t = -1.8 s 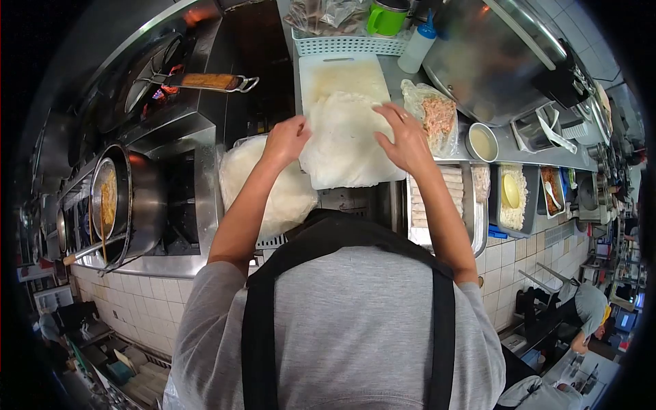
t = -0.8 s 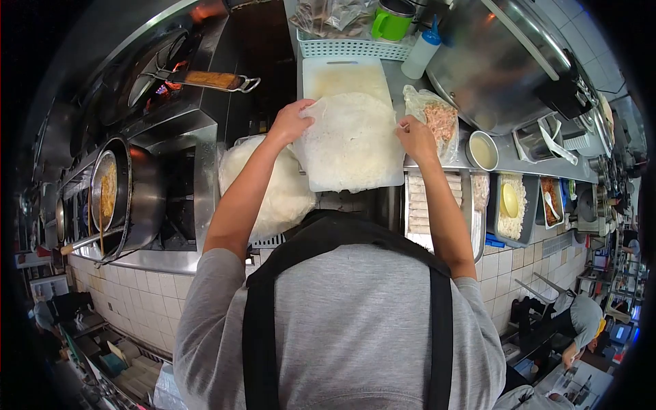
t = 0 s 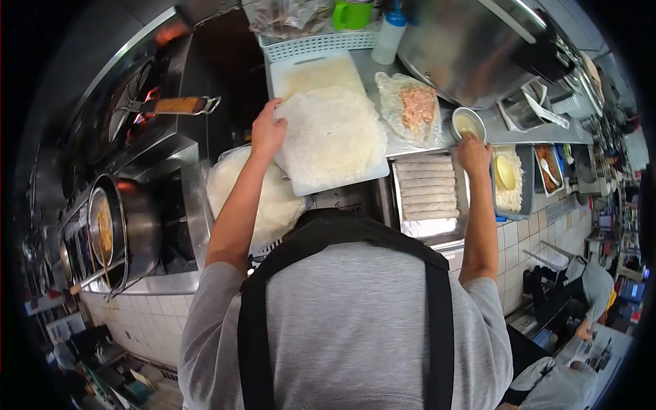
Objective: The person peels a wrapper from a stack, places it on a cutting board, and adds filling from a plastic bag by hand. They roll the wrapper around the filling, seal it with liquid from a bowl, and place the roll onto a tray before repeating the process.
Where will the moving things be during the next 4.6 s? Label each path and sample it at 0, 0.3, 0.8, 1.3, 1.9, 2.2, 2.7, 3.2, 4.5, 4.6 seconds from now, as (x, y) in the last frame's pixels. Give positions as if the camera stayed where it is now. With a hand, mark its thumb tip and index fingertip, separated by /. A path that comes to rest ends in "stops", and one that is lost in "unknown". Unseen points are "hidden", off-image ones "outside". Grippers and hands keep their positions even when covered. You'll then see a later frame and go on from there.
clear plastic bag of pink filling: (411, 109) (411, 109) (411, 109) (412, 104) (424, 106) (417, 102) (419, 100) (411, 100) (405, 108) (405, 108)
portion of pink minced filling: hidden hidden hidden hidden hidden (421, 105) (414, 110) (412, 114) (311, 143) (314, 145)
left hand: (280, 119)/(279, 98) (280, 117)/(273, 100) (301, 143)/(292, 125) (372, 106)/(368, 102) (420, 94)/(421, 96) (410, 92)/(408, 98) (418, 101)/(413, 103) (413, 106)/(406, 105) (313, 182)/(318, 172) (313, 182)/(318, 171)
right hand: (460, 145)/(463, 134) (466, 118)/(467, 112) (309, 117)/(310, 96) (428, 115)/(429, 105) (437, 107)/(437, 102) (419, 112)/(435, 106) (418, 108)/(426, 102) (412, 116)/(421, 108) (306, 151)/(307, 139) (322, 156)/(321, 139)

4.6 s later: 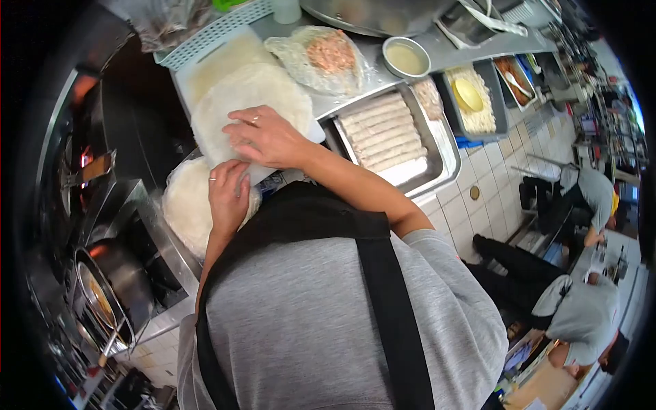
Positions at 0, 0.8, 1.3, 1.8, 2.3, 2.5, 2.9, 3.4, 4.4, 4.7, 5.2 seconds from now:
portion of pink minced filling: (235, 138) (248, 132) (248, 132) (248, 132) (248, 132) (241, 138) (239, 104) (236, 144) (239, 140) (235, 140) (226, 149)
left hand: (246, 177)/(246, 164) (245, 172)/(246, 163) (247, 176)/(246, 165) (248, 177)/(246, 165) (245, 179)/(244, 168) (241, 181)/(239, 169) (244, 186)/(243, 171) (241, 190)/(239, 175) (237, 152)/(225, 130) (221, 154)/(215, 145) (221, 157)/(215, 149)
right hand: (241, 149)/(233, 133) (392, 154)/(386, 146) (385, 143)/(379, 133) (375, 133)/(369, 123) (335, 133)/(329, 121) (250, 147)/(239, 124) (232, 106)/(234, 101) (236, 160)/(221, 144) (248, 143)/(241, 132) (249, 138)/(239, 130) (226, 148)/(222, 144)

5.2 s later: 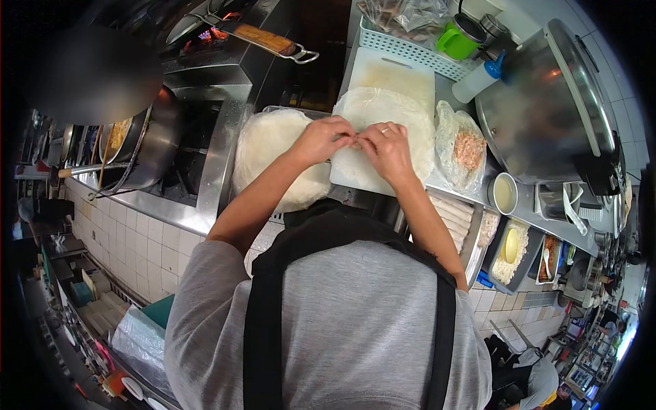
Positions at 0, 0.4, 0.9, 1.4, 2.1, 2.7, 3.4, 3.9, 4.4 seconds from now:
portion of pink minced filling: (355, 141) (359, 141) (380, 148) (394, 155) (401, 156) (383, 152) (372, 146) (386, 152) (386, 152)
left hand: (351, 144)/(352, 135) (348, 147)/(356, 132) (366, 153)/(377, 140) (384, 159)/(395, 145) (396, 161)/(401, 151) (413, 171)/(421, 152) (359, 154)/(365, 139) (349, 154)/(355, 136) (348, 154)/(355, 136)
right hand: (362, 143)/(363, 138) (360, 151)/(364, 135) (383, 154)/(387, 145) (407, 162)/(411, 151) (408, 164)/(411, 154) (424, 169)/(430, 159) (383, 156)/(383, 146) (468, 155)/(473, 149) (458, 160)/(461, 162)

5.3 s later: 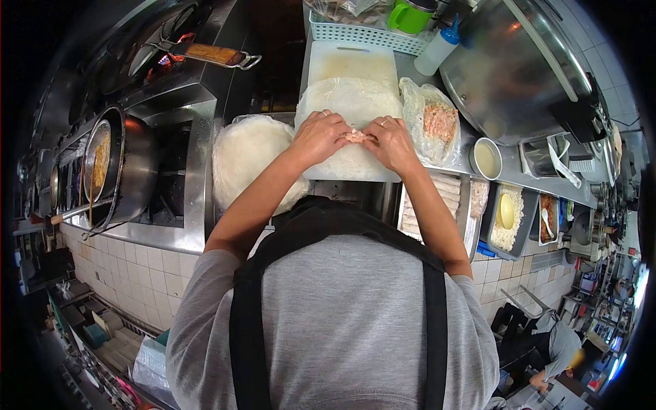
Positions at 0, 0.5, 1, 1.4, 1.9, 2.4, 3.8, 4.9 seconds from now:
thin round white wrapper: (350, 125) (350, 125) (350, 125) (350, 125) (350, 125) (350, 125) (348, 106) (346, 110)
portion of pink minced filling: (355, 136) (362, 139) (370, 137) (372, 138) (359, 138) (340, 136) (347, 123) hidden
left hand: (344, 145)/(349, 130) (356, 144)/(358, 133) (368, 144)/(371, 131) (369, 144)/(371, 133) (343, 145)/(348, 122) (319, 142)/(321, 127) (313, 117)/(309, 110) (368, 140)/(373, 128)
right hand: (363, 146)/(364, 132) (373, 144)/(377, 134) (378, 145)/(383, 136) (384, 146)/(386, 135) (376, 152)/(380, 129) (347, 142)/(352, 142) (382, 111)/(386, 108) (385, 115)/(368, 99)

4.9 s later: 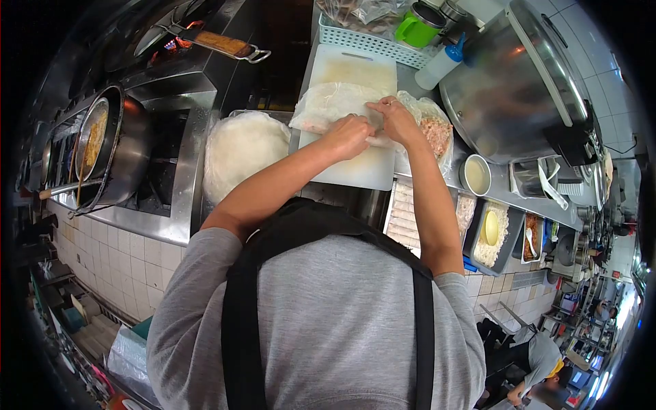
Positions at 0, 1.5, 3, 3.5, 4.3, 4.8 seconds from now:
left hand: (363, 146)/(368, 135) (331, 141)/(334, 131) (292, 129)/(290, 129) (298, 123)/(292, 117) (351, 146)/(370, 139) (376, 149)/(387, 141)
right hand: (382, 124)/(367, 106) (371, 150)/(373, 140) (367, 144)/(360, 131) (369, 144)/(360, 132) (399, 158)/(402, 150) (395, 145)/(396, 143)

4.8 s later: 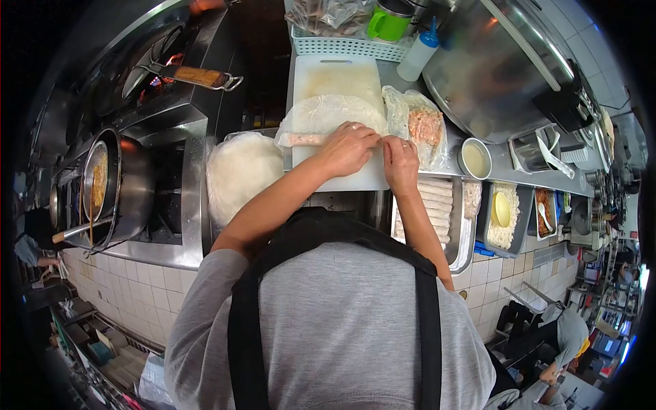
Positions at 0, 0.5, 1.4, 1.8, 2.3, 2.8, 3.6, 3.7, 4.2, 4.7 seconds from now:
left hand: (367, 151)/(377, 141) (287, 147)/(287, 152) (293, 147)/(295, 139) (295, 149)/(297, 136) (294, 144)/(298, 133) (296, 133)/(301, 128) (295, 134)/(295, 123) (295, 134)/(296, 122) (293, 127)/(294, 122) (302, 127)/(304, 117)
right hand: (386, 143)/(386, 141) (382, 147)/(390, 147) (377, 147)/(381, 142) (377, 146)/(379, 141) (375, 149)/(377, 144) (378, 139)/(375, 131) (376, 135)/(375, 125) (377, 135)/(376, 126) (381, 132)/(376, 125) (364, 128)/(359, 119)

